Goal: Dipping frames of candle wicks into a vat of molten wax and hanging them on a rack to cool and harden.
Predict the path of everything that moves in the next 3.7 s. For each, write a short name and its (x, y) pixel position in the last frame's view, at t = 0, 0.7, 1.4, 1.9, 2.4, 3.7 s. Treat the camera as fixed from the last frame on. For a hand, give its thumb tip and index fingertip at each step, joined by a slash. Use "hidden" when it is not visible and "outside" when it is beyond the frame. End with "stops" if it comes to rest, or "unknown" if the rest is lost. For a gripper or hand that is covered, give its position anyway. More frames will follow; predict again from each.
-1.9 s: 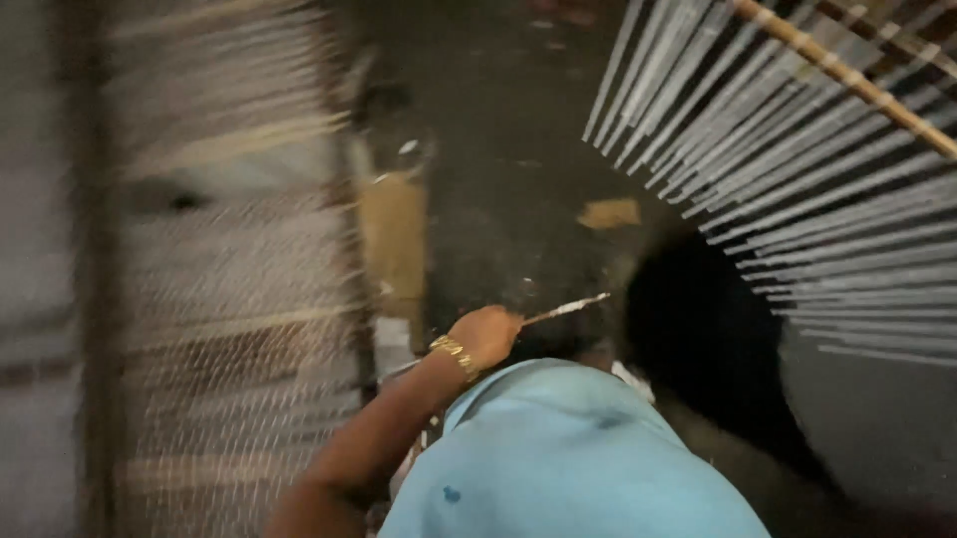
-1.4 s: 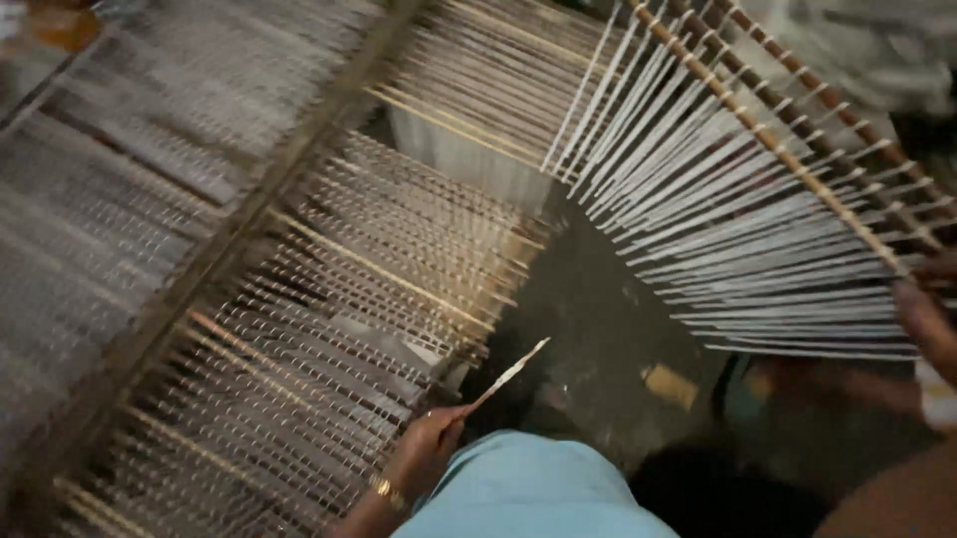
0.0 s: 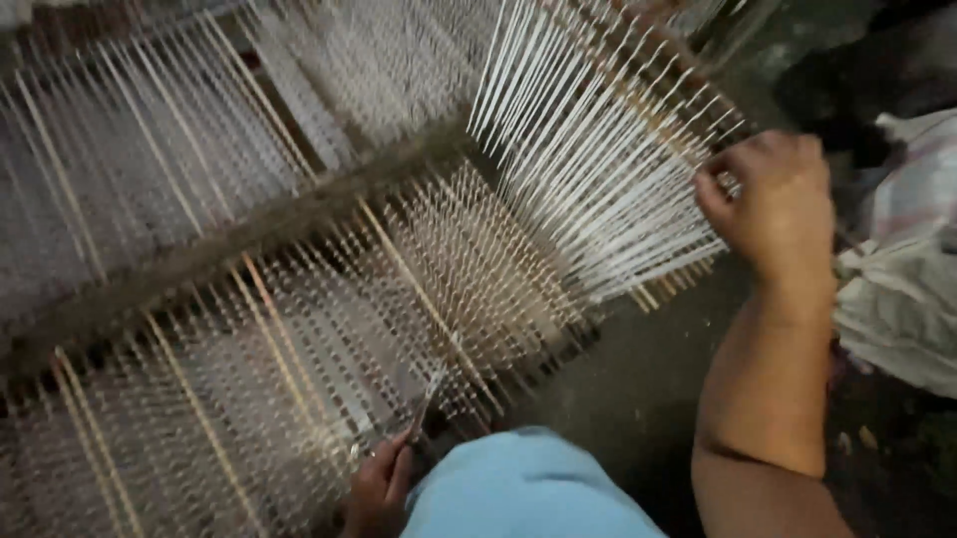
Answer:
bunch of rods with thickly waxed wicks: (621, 134) (595, 185) (578, 211) (588, 222) (599, 231) (571, 198)
left hand: (407, 454)/(411, 428) (421, 463)/(426, 437) (425, 472)/(424, 446) (422, 474)/(423, 450) (428, 468)/(428, 442) (392, 453)/(397, 427)
right hand: (705, 175)/(716, 172) (647, 219)/(661, 217) (581, 264)/(588, 263) (574, 273)/(582, 272) (579, 277)/(584, 270) (554, 279)/(562, 275)

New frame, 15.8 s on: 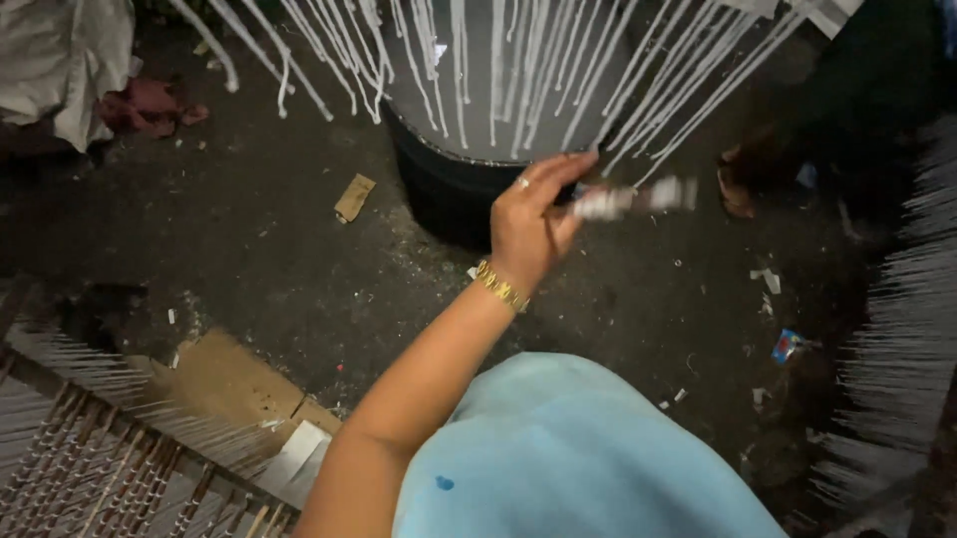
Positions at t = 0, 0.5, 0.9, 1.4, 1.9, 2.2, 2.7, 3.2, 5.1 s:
wax-coated wooden stick: (610, 200) (596, 187) (495, 253) (702, 172) (576, 169) (596, 184) (559, 189) (498, 170) (201, 262)
bunch of three rods with thin wicks: hidden hidden hidden (436, 112) (464, 191) (485, 220) (501, 231) (503, 235) (518, 116)
left hand: (596, 194)/(593, 172) (568, 205)/(565, 187) (518, 209)/(531, 187) (598, 202)/(623, 165) (480, 262)/(519, 201) (507, 244)/(536, 188) (477, 247)/(498, 189) (436, 246)/(461, 190) (265, 255)/(264, 250)

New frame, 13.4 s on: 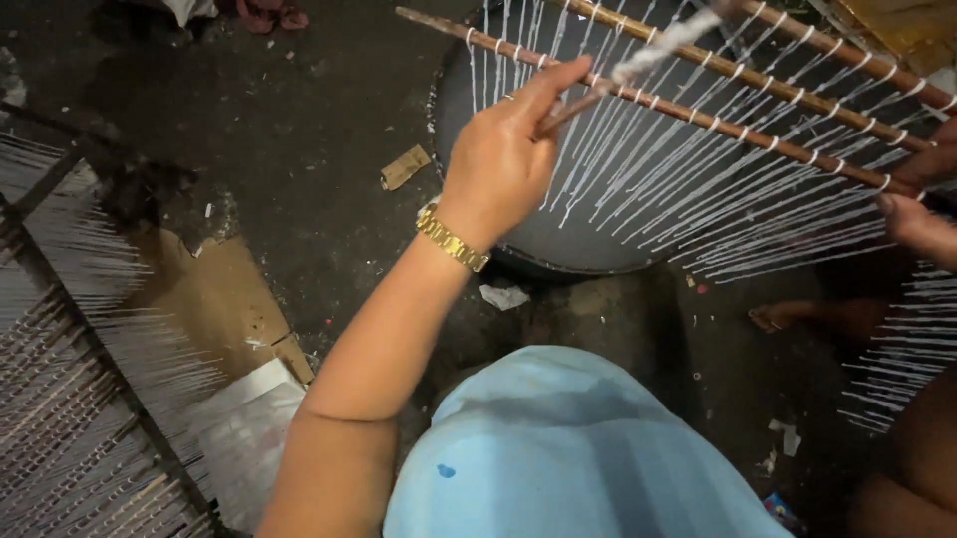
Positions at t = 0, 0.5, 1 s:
wax-coated wooden stick: (621, 75) (691, 101) (680, 83)
bunch of three rods with thin wicks: (733, 97) (718, 89) (687, 91)
left hand: (541, 128)/(582, 64) (576, 145)/(625, 80) (586, 127)/(626, 54)
right hand: (888, 202)/(901, 186) (869, 199)/(884, 168) (824, 185)/(839, 166)

